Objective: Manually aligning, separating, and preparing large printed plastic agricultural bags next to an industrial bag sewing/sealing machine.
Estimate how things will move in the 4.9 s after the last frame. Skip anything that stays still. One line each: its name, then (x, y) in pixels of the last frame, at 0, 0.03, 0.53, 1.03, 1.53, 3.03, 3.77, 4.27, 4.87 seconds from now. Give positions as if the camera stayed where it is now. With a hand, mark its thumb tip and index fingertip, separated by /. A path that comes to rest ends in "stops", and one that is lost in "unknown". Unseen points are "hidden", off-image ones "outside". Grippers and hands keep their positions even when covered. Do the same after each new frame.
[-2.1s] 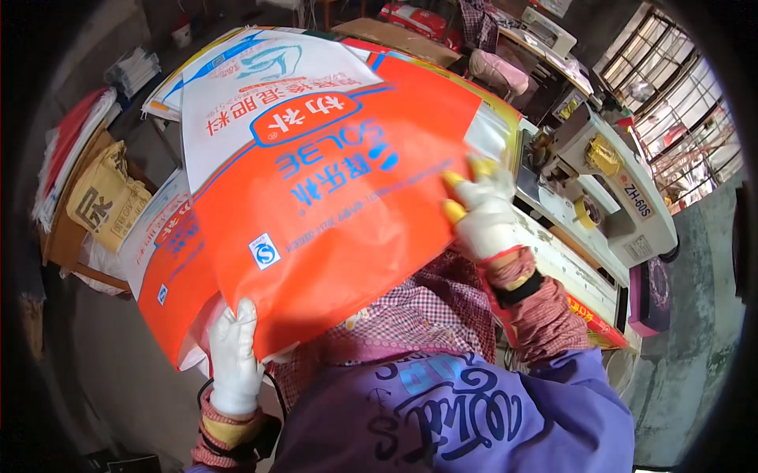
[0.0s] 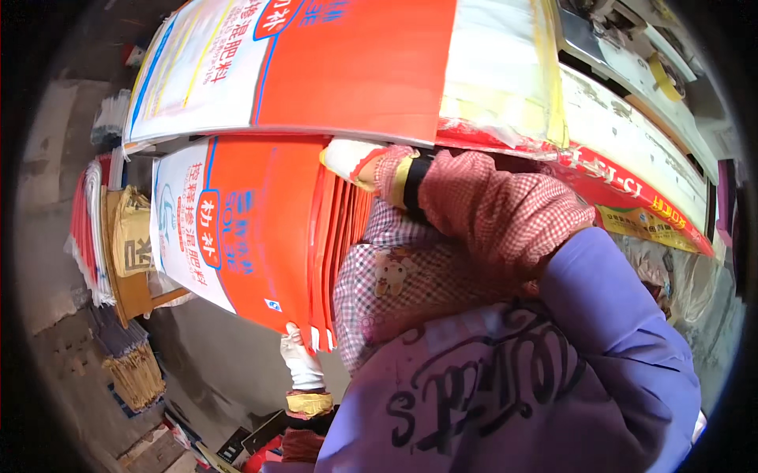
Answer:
orange and white printed fertilizer bag: (240, 227) (243, 225) (237, 221) (237, 223) (229, 227) (236, 223) (232, 220) (249, 211) (258, 230)
left hand: (291, 322)/(300, 331) (289, 324)/(299, 332) (294, 320)/(298, 324) (294, 321)/(300, 327) (295, 322)/(304, 333) (292, 322)/(300, 329) (292, 322)/(302, 332) (297, 319)/(297, 328) (334, 171)/(318, 168)
right hand: (339, 162)/(352, 164) (342, 171)/(356, 177) (330, 150)/(328, 172) (340, 207)/(324, 200) (336, 231)/(337, 218) (296, 181)/(306, 194) (308, 129)/(321, 148) (304, 141)/(317, 129) (401, 200)/(380, 182)

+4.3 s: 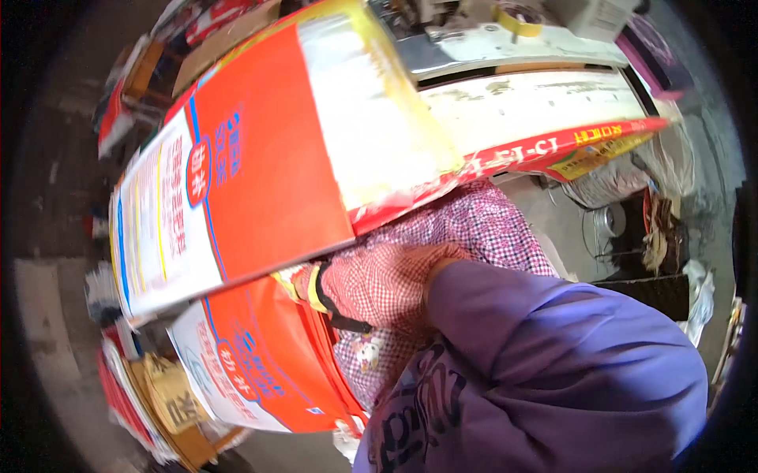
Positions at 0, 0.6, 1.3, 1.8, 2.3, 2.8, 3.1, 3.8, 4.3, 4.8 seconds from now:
orange and white printed fertilizer bag: (255, 358) (239, 364) stops
orange and white fertilizer bag with clear liner: (225, 177) (225, 177) (206, 187) (215, 188) (210, 190) (209, 191) (222, 190) (205, 193) (220, 229) (204, 227)
left hand: (344, 421)/(350, 428) (281, 315)/(271, 318) (335, 255)/(347, 244) (343, 221)/(333, 199) (262, 148)/(260, 143) (313, 159)/(299, 148) (207, 98)/(203, 106) (106, 206)/(101, 213) (219, 40)/(226, 7) (162, 49)/(175, 34)
right hand: (269, 278)/(272, 262) (348, 302)/(328, 294) (365, 136)/(371, 160) (342, 140)/(355, 144) (359, 96)/(374, 88) (298, 100)/(321, 104) (296, 81)/(302, 71) (250, 43)/(242, 71) (183, 113)/(188, 111) (220, 211)/(225, 199)

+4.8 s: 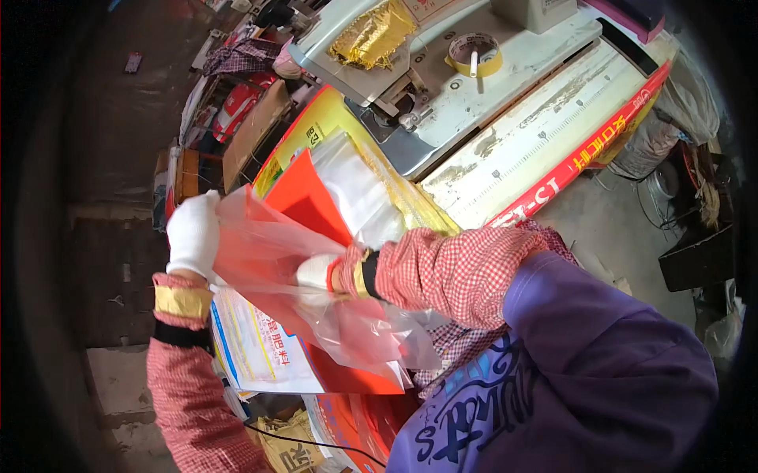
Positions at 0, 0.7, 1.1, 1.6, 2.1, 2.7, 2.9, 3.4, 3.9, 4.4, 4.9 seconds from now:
orange and white fertilizer bag with clear liner: (296, 307) (314, 264) (309, 290) (304, 306) (388, 278) (385, 281) (375, 283) (355, 242) (346, 242) (360, 161) (332, 221)
left hand: (207, 213)/(210, 196) (186, 93)/(183, 91) (209, 91)/(202, 89) (189, 111)/(184, 107) (342, 128)/(345, 121) (353, 124)/(357, 116) (352, 143)/(353, 137) (309, 94)/(308, 90) (423, 179)/(413, 161) (459, 237)/(430, 238) (448, 377)/(442, 365)
right hand: (304, 310)/(306, 297) (430, 273)/(425, 258) (404, 225)/(398, 167) (362, 279)/(368, 265) (514, 253)/(511, 247) (527, 252)/(508, 229) (524, 259)/(529, 244) (439, 192)/(448, 186) (407, 157)/(399, 150) (411, 158)/(408, 152) (405, 244)/(407, 241)

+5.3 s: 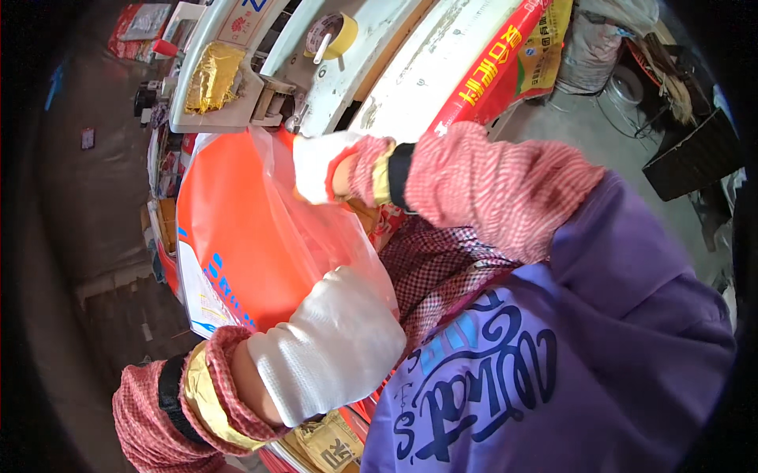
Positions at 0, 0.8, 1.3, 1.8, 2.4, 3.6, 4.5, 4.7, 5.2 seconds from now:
orange and white fertilizer bag with clear liner: (246, 242) (223, 254) (244, 209) (248, 236) (234, 213) (241, 238) (239, 250) (238, 256) (196, 220)
left hand: (369, 353)/(373, 335) (295, 367)/(301, 335) (230, 246)/(210, 217) (391, 328)/(390, 316) (283, 308)/(277, 292) (317, 249)/(326, 244) (378, 326)/(354, 318) (380, 295)/(363, 293) (285, 160)/(287, 162)
right hand: (310, 184)/(315, 176) (306, 186)/(307, 182) (294, 193)/(296, 190) (292, 178)/(292, 182) (308, 192)/(308, 181) (345, 194)/(345, 168) (349, 177)/(351, 172) (338, 167)/(341, 163) (333, 171)/(323, 164)

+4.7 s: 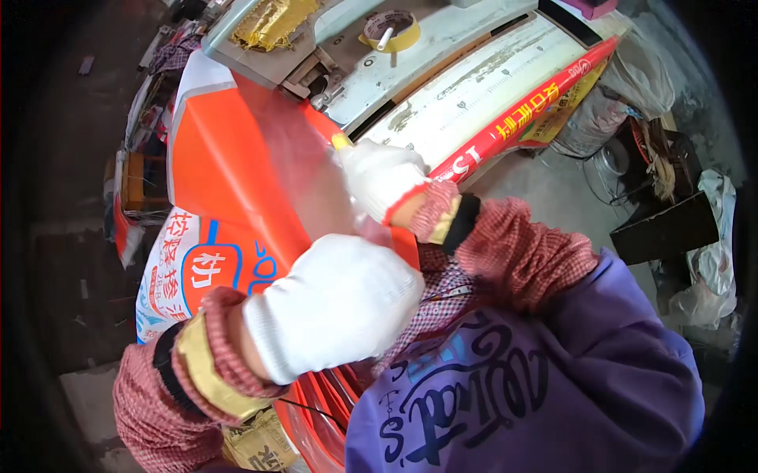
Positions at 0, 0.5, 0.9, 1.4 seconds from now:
orange and white fertilizer bag with clear liner: (231, 219) (182, 167) (141, 206) (116, 284)
left hand: (400, 299)/(380, 294) (302, 135)/(302, 138) (156, 269)/(151, 269) unknown
right hand: (362, 158)/(363, 155) (361, 160)/(346, 150) (333, 152)/(298, 133) (252, 224)/(237, 204)

